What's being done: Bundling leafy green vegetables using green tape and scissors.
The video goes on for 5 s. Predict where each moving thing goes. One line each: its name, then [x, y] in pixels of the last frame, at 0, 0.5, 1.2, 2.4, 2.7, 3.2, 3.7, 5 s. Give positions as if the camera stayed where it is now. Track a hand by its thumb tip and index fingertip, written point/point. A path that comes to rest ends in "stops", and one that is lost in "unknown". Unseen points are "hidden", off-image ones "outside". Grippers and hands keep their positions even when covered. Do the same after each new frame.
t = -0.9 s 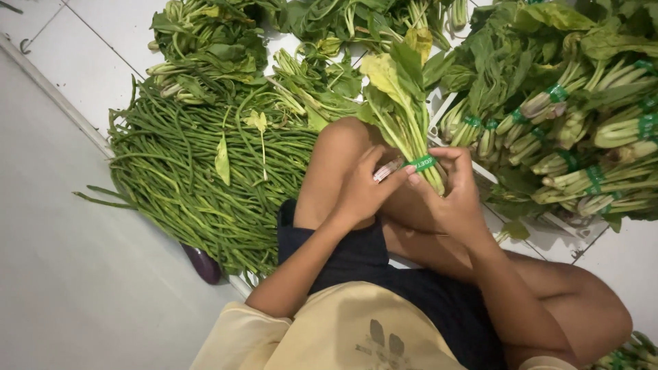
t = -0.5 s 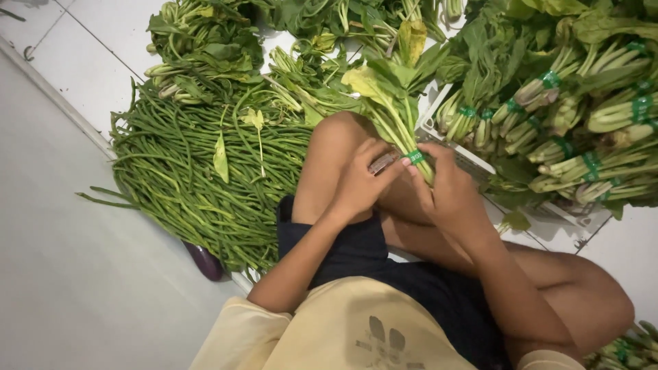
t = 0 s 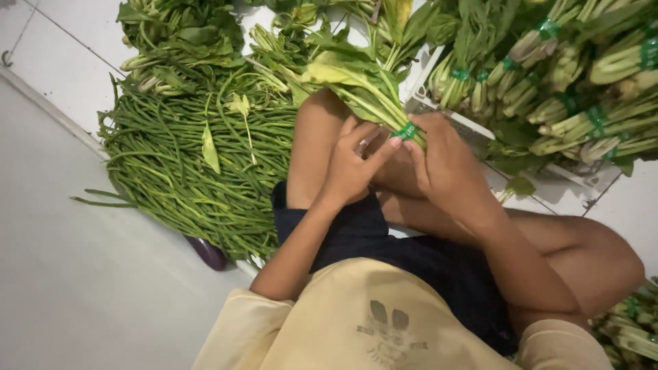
bunch of leafy greens with a yellow leaf: [364, 95] [378, 84] [398, 71] [360, 80] [369, 83] [369, 85] [364, 88] [374, 81]
roll of green printed tape: [365, 146] [383, 140] [393, 134] [400, 117] [406, 124] [411, 129] [423, 126] [425, 128]
left hand: [401, 147]/[392, 133] [405, 142]/[390, 139] [399, 132]/[388, 144] [374, 117]/[376, 129] [380, 122]/[380, 136] [379, 126]/[377, 137] [385, 132]/[383, 143] [375, 128]/[377, 127]
right hand: [406, 142]/[410, 116] [424, 129]/[421, 112] [423, 130]/[427, 109] [370, 172]/[376, 134] [389, 170]/[383, 141] [397, 144]/[424, 103] [414, 133]/[432, 108] [429, 125]/[430, 110]

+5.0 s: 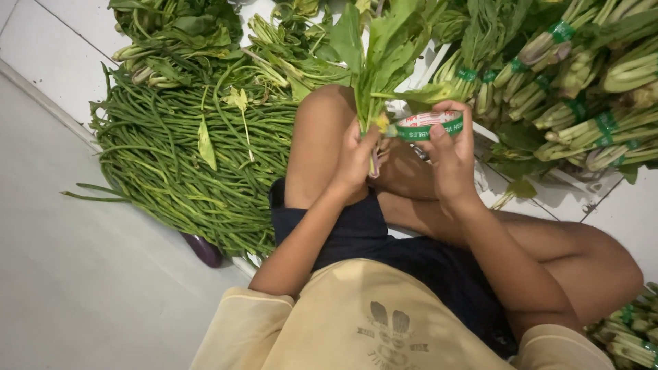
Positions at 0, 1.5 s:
bunch of leafy greens with a yellow leaf: [376, 74] [390, 70]
left hand: [377, 123]/[378, 122] [382, 134]/[384, 96]
right hand: [434, 123]/[435, 106] [470, 116]/[436, 107]

